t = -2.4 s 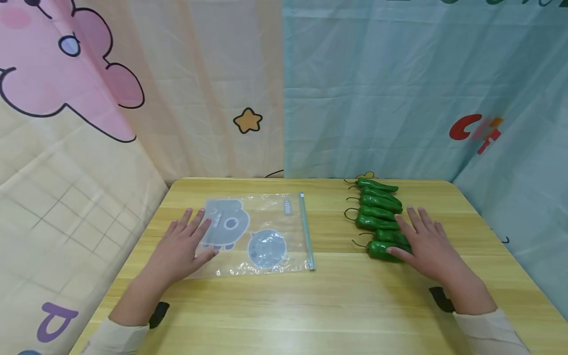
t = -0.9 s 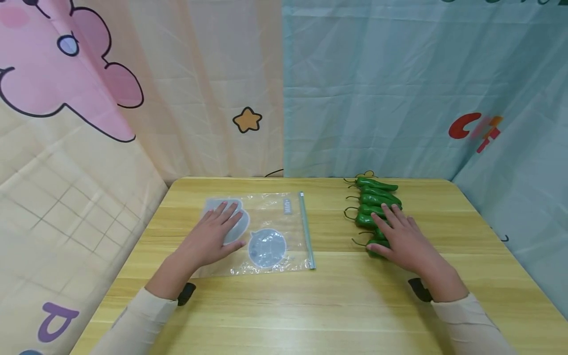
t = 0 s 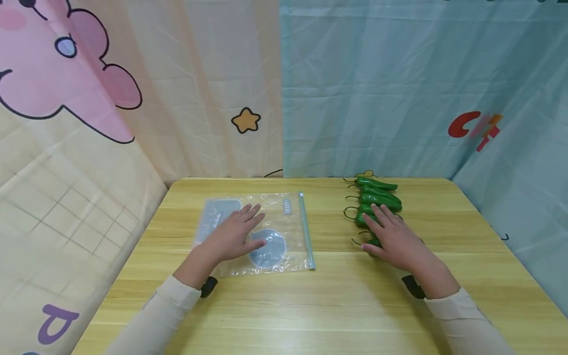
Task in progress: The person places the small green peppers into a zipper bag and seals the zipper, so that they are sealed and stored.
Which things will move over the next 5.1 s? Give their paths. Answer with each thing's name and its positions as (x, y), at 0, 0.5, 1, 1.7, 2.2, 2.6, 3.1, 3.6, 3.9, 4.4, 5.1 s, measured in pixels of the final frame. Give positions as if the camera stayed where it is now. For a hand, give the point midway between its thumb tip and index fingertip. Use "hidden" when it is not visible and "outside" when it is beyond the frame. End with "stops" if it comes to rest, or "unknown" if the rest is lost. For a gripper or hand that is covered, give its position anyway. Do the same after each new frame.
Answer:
left hand: (263, 229) (278, 230) (293, 230) (314, 232) (317, 239) (313, 241) (310, 240) stops

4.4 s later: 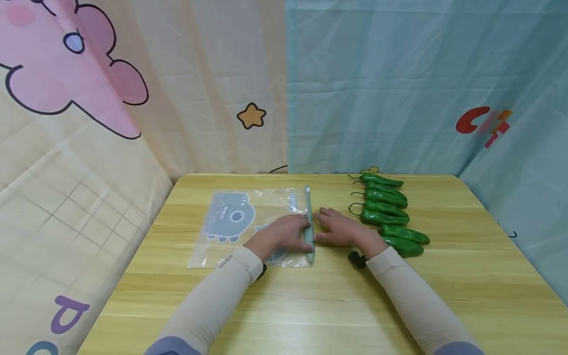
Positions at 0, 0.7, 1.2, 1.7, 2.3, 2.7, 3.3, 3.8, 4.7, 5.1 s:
left hand: (311, 238) (311, 238) (310, 239) (309, 242) (310, 241) (310, 237) (308, 231) (301, 226) (290, 222) (287, 221)

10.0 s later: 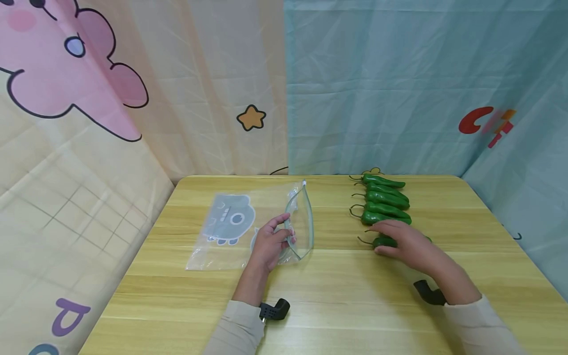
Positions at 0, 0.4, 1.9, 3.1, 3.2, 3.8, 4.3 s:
green pepper: (397, 247) (397, 247) (396, 250) (391, 251) (389, 250) (379, 246) (368, 245)
right hand: (373, 243) (387, 244) (400, 253) (394, 254) (391, 252) (382, 250) (373, 248)

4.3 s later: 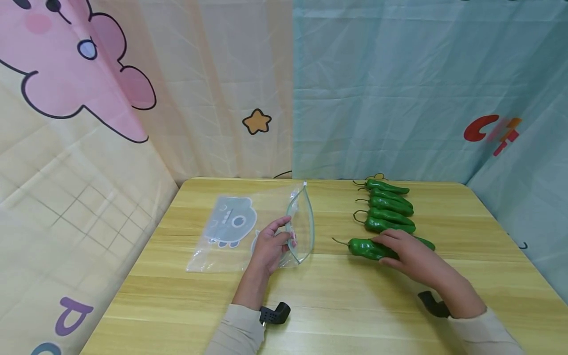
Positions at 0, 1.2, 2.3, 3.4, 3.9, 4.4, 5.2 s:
green pepper: (372, 249) (338, 236) (320, 240) (313, 248) (310, 245) (308, 245) (297, 248)
right hand: (376, 253) (340, 240) (319, 243) (307, 250) (314, 246) (316, 247) (300, 248)

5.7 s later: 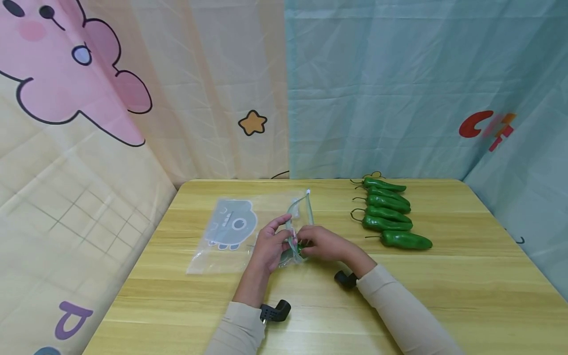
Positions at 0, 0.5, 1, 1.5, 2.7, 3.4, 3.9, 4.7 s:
right hand: (297, 252) (298, 255) (299, 257) (299, 255) (374, 231) (401, 235) (405, 238) (404, 243)

